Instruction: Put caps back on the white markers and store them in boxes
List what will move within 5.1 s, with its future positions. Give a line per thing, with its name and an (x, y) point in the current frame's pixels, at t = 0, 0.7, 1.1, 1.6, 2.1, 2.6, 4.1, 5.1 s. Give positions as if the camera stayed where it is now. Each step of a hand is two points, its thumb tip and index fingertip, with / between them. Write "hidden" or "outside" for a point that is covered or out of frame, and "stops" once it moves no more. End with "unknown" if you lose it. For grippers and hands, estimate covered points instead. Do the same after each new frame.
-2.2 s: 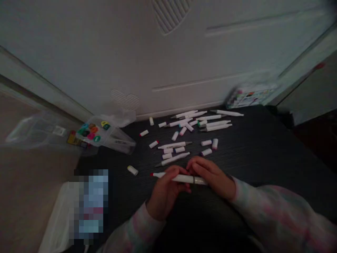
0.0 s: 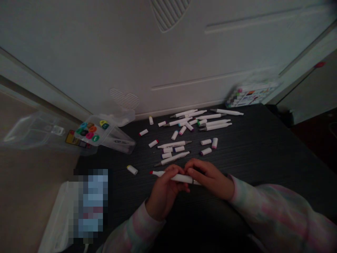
white marker with red tip: (177, 177) (177, 177) (178, 177) (178, 177) (178, 178) (177, 177) (175, 175) (165, 170)
white marker cap with red end: (197, 182) (197, 182) (198, 183) (197, 183) (197, 183) (196, 183) hidden (192, 175)
left hand: (179, 169)/(183, 174) (180, 169)/(184, 175) (180, 170)/(184, 174) (179, 170)/(184, 175) (179, 169)/(184, 175) (179, 169)/(183, 172) (177, 167)/(180, 170) (163, 160)/(168, 163)
right hand: (186, 171)/(186, 177) (186, 170)/(186, 177) (187, 170)/(187, 177) (186, 170)/(187, 177) (186, 171)/(186, 177) (185, 174)/(185, 176) (184, 175)/(182, 175) (191, 180)/(185, 173)

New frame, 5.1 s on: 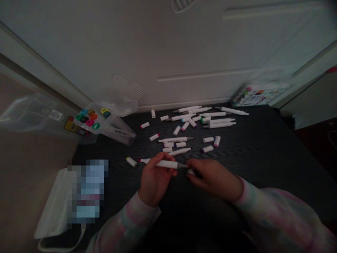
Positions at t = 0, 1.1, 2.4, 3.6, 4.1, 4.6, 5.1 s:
white marker with red tip: (165, 164) (163, 164) (185, 180) (202, 155) (206, 148) (207, 139) (207, 141)
white marker cap with red end: (191, 171) (191, 168) hidden hidden hidden (207, 155) (207, 156)
white marker cap with red end: (154, 137) (154, 137) (154, 137) (154, 137) (154, 137) (155, 136) (159, 131)
left hand: (164, 154)/(169, 158) (162, 155)/(167, 157) (204, 176)/(210, 171) (219, 144)/(208, 162) (220, 145)/(213, 156) (155, 132)/(160, 131) (157, 135)/(162, 133)

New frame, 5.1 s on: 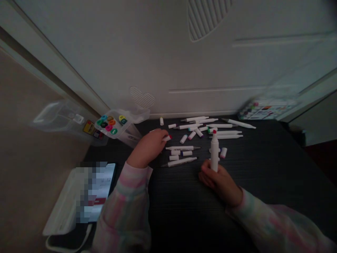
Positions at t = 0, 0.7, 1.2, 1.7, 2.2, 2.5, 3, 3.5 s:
white marker with red tip: (214, 151) (207, 164) (203, 165) (199, 168) (200, 169) (196, 179) (207, 185) hidden
white marker cap with red end: (214, 167) (210, 177) (208, 177) (206, 178) (207, 180) (202, 185) (216, 185) hidden
white marker cap with red end: (167, 138) (184, 129) (196, 140) (192, 155) hidden hidden hidden hidden
left hand: (165, 142)/(169, 140) (190, 138)/(187, 120) (199, 142)/(197, 132) (202, 158)/(199, 160) (204, 147)/(209, 159) (214, 156)/(217, 159) (232, 190)/(231, 186) (227, 181)/(222, 185)
right hand: (200, 166)/(205, 174) (194, 176)/(202, 184) (193, 176)/(201, 184) (192, 179)/(201, 186) (194, 184)/(204, 188) (191, 190)/(200, 195) unknown

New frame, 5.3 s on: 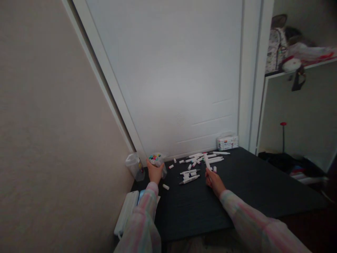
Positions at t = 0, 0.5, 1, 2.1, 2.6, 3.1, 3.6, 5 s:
white marker with red tip: (207, 163) (208, 163) (217, 169) (212, 164) (195, 167) (188, 173) (187, 187) hidden
white marker cap with red end: hidden hidden (218, 181) (196, 174) hidden hidden hidden hidden
white marker cap with red end: (206, 157) (206, 156) (215, 157) (227, 154) (197, 155) (188, 163) (186, 182) (187, 183)
clear plastic marker box with hinged lid: hidden (160, 165) (186, 192) (195, 194) stops
right hand: (203, 170)/(201, 169) (204, 169)/(202, 168) (212, 166)/(211, 164) (207, 165)/(219, 151) (191, 175)/(201, 151) (186, 173)/(185, 159) (189, 179)/(184, 179) (221, 174)/(225, 166)

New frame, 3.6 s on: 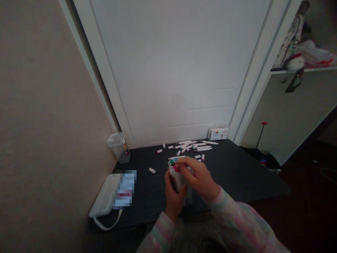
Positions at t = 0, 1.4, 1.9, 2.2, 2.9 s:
clear plastic marker box with hinged lid: (180, 183) (181, 181) (162, 165) (143, 147) hidden
left hand: (185, 183)/(170, 170) (184, 183)/(170, 169) (161, 161)/(152, 156) (141, 142)/(136, 140) unknown
right hand: (182, 166)/(175, 165) (213, 163)/(218, 155) (197, 176)/(197, 171) (194, 177)/(192, 173) (193, 178)/(190, 174)

